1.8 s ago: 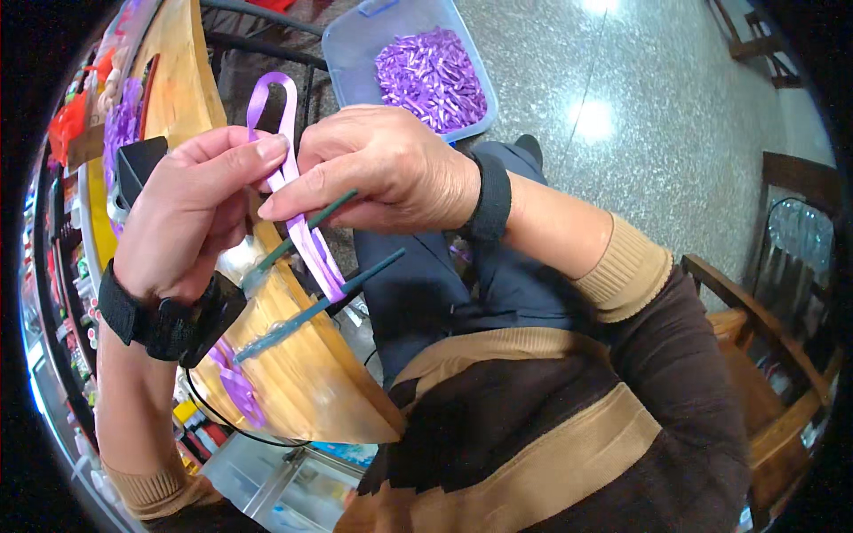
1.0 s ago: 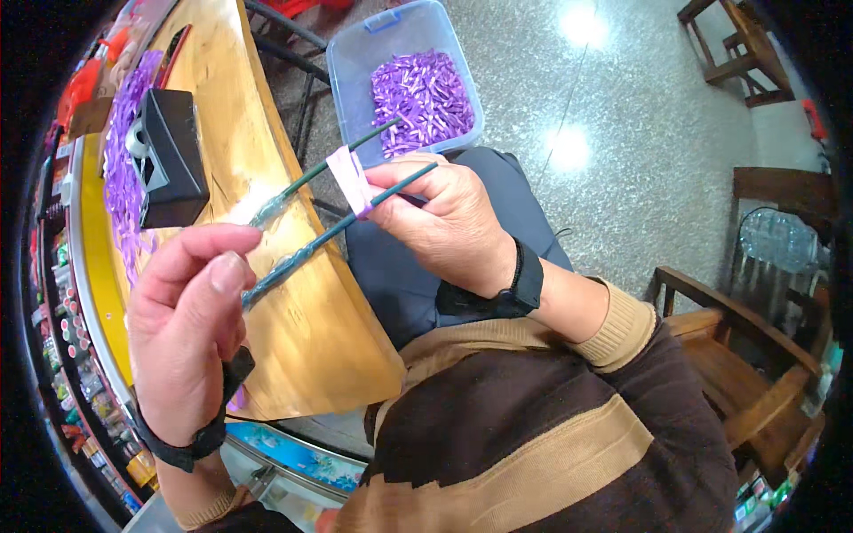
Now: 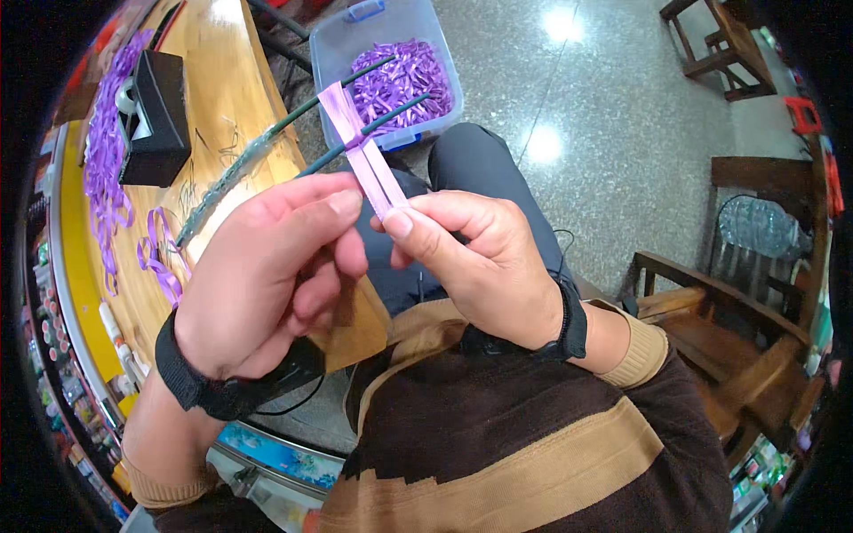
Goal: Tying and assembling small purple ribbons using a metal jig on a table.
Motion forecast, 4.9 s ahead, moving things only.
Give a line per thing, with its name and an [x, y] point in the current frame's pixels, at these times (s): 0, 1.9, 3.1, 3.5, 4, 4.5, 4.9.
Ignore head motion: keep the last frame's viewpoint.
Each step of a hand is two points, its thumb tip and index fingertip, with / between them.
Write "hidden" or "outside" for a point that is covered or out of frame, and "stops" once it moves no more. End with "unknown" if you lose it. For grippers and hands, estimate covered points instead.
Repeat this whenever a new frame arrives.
purple satin ribbon: [360, 149] [356, 159] [350, 162] [348, 152] [352, 150] [336, 109] [324, 98]
left hand: [347, 197]/[369, 208] [370, 211]/[371, 229] [361, 186]/[374, 218] [368, 199]/[375, 230] [382, 232]/[383, 236] [305, 70]/[310, 99] [301, 69]/[292, 103]
right hand: [393, 227]/[380, 230] [392, 228]/[391, 237] [378, 236]/[388, 251] [377, 161]/[353, 160] [363, 142]/[357, 141] [319, 39]/[292, 32] [299, 39]/[264, 32]

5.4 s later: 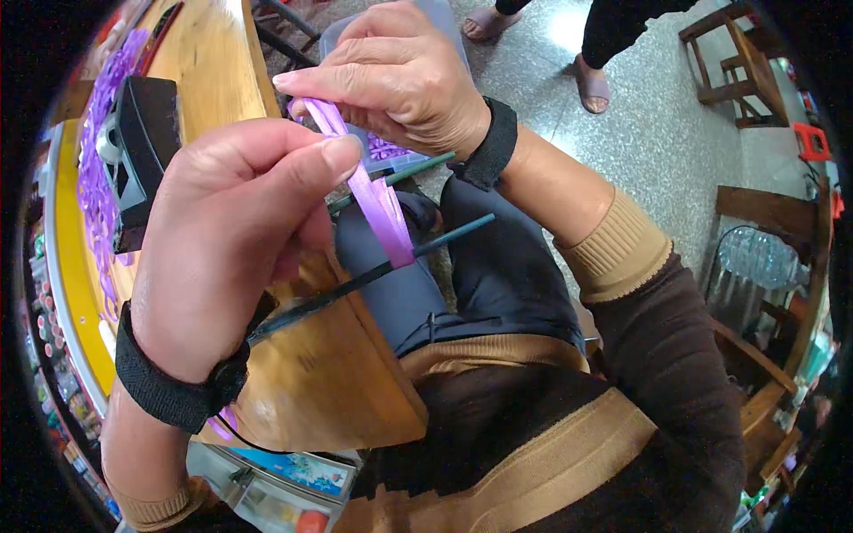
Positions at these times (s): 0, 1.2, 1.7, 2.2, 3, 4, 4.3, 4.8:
purple satin ribbon: [369, 193] [386, 209] [387, 208] [395, 220] [398, 215] [399, 221] [399, 219] [406, 226]
left hand: [349, 139]/[338, 191] [359, 104]/[353, 141] [321, 126]/[315, 154] [367, 188]/[364, 177] [380, 177]/[368, 176] [377, 174]/[369, 169] [371, 166]/[358, 163] [380, 158]/[363, 157]
right hand: [316, 94]/[281, 67] [365, 184]/[391, 178] [346, 168]/[365, 187] [378, 160]/[373, 191] [414, 204]/[380, 170] [416, 272]/[389, 271] [420, 260]/[381, 275] [435, 219]/[389, 262]

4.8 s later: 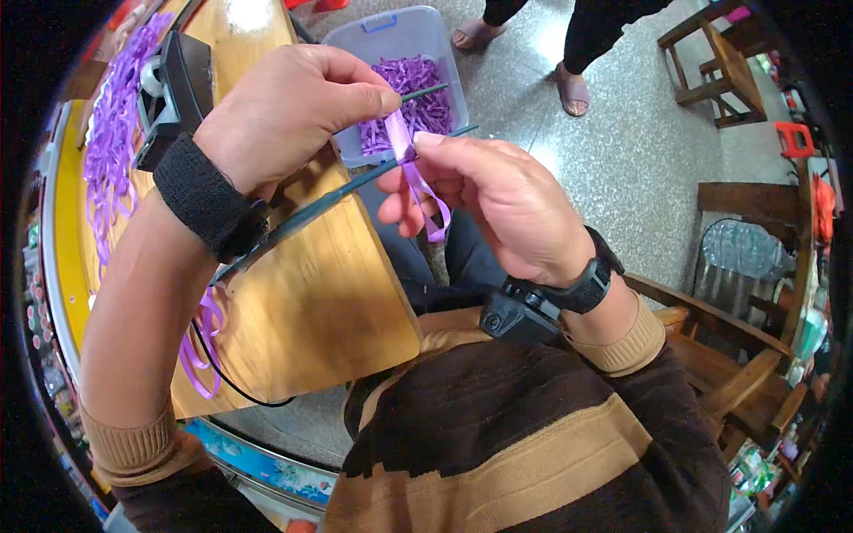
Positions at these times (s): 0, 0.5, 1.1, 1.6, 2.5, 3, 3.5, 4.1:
purple satin ribbon: [407, 153] [400, 144] [422, 153] [433, 148] [419, 150] [413, 149] stops
left hand: [388, 100]/[371, 107] [377, 104]/[366, 111] [112, 258]/[128, 257] [163, 153]/[196, 164] [146, 155]/[162, 170] [149, 150]/[158, 163] [144, 142]/[148, 151] [150, 138]/[156, 137]
right hand: [432, 136]/[390, 181] [405, 154]/[394, 192] [426, 149]/[419, 190] [437, 150]/[429, 192] [427, 153]/[413, 196] [421, 156]/[408, 196] stops

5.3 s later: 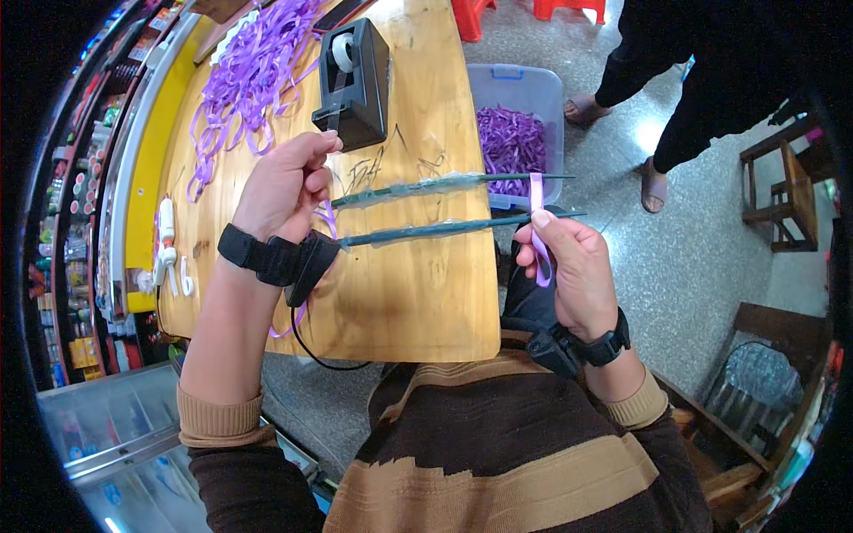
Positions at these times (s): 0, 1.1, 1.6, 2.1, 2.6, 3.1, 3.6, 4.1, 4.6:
piece of clear tape: hidden hidden hidden [341, 111] [343, 136] [522, 211] [532, 211] [536, 200] [543, 202]
left hand: [328, 135]/[328, 146] [349, 151]/[347, 161] [313, 133]/[324, 139] [334, 114]/[346, 126] [342, 145]/[347, 154] [516, 196]/[522, 201] [540, 206]/[540, 203] [534, 207]/[534, 189] [547, 208]/[537, 176]

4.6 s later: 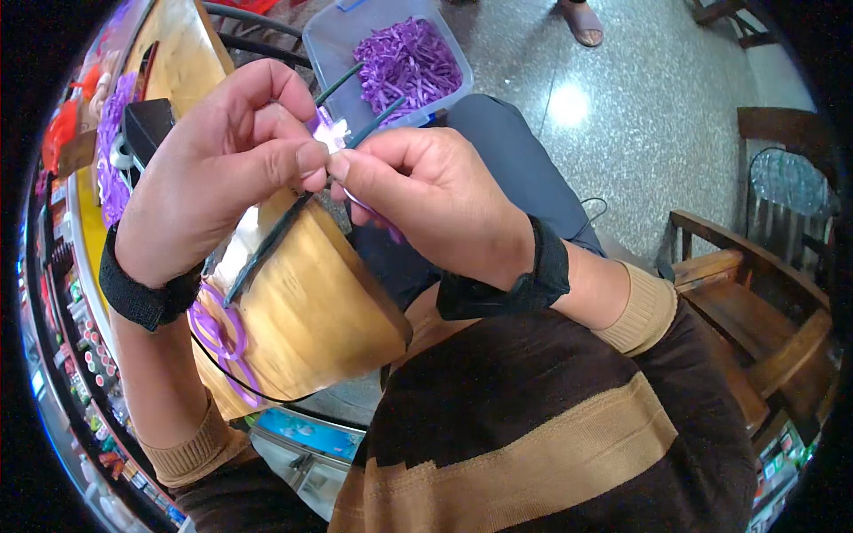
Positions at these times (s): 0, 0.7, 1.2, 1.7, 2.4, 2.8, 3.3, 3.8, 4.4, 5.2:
left hand: [327, 145]/[309, 109] [321, 130]/[312, 110] [322, 133]/[311, 113] [318, 135]/[311, 112] [309, 145]/[297, 155] [303, 153]/[307, 165] [299, 164]/[298, 165] [308, 151]/[323, 158] [298, 131]/[316, 158] [297, 142]/[328, 137]
right hand: [338, 165]/[340, 200] [337, 177]/[343, 182] [347, 175]/[347, 174] [342, 177]/[337, 178] [336, 172]/[319, 181] [341, 170]/[328, 188] [341, 169]/[329, 186] [341, 168]/[330, 187] [341, 174]/[337, 183] [338, 182]/[342, 185]

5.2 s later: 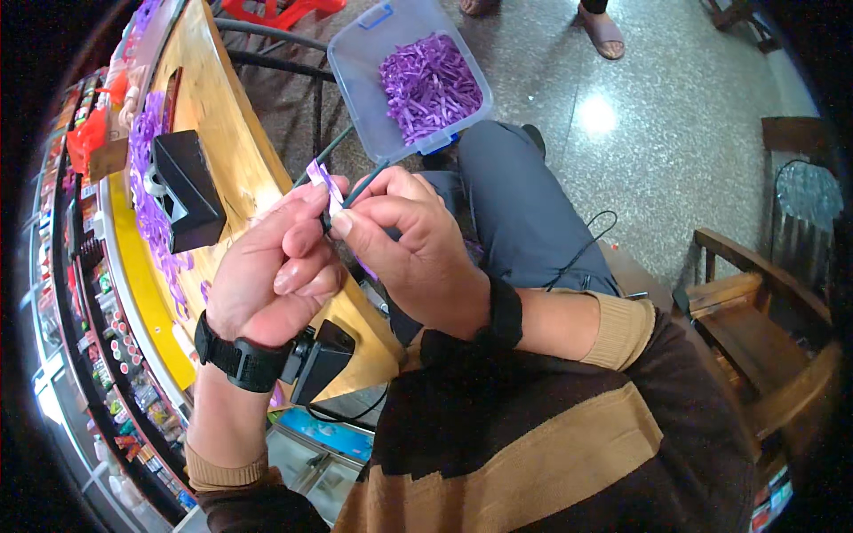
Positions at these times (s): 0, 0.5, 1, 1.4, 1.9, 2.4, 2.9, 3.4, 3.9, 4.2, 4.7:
piece of clear tape: [331, 193] [332, 194] [332, 192] [332, 193] [335, 188] [334, 184] [350, 179] [350, 177] hidden hidden hidden
left hand: [307, 191]/[335, 185] [307, 190]/[335, 180] [309, 193]/[334, 180] [304, 194]/[332, 178] [303, 196]/[331, 178] [314, 198]/[341, 187] [327, 200]/[342, 202] [335, 199]/[344, 210] [340, 209]/[335, 222] [331, 224]/[337, 228] [282, 241]/[308, 229]
right hand: [346, 224]/[351, 225] [367, 192]/[345, 207] [357, 171]/[334, 192] [346, 185]/[336, 204] [349, 177]/[345, 194] [346, 175]/[343, 189] [353, 168]/[347, 181] [356, 166]/[369, 177] [343, 163]/[362, 148] [331, 168]/[363, 159] [357, 247]/[349, 222]

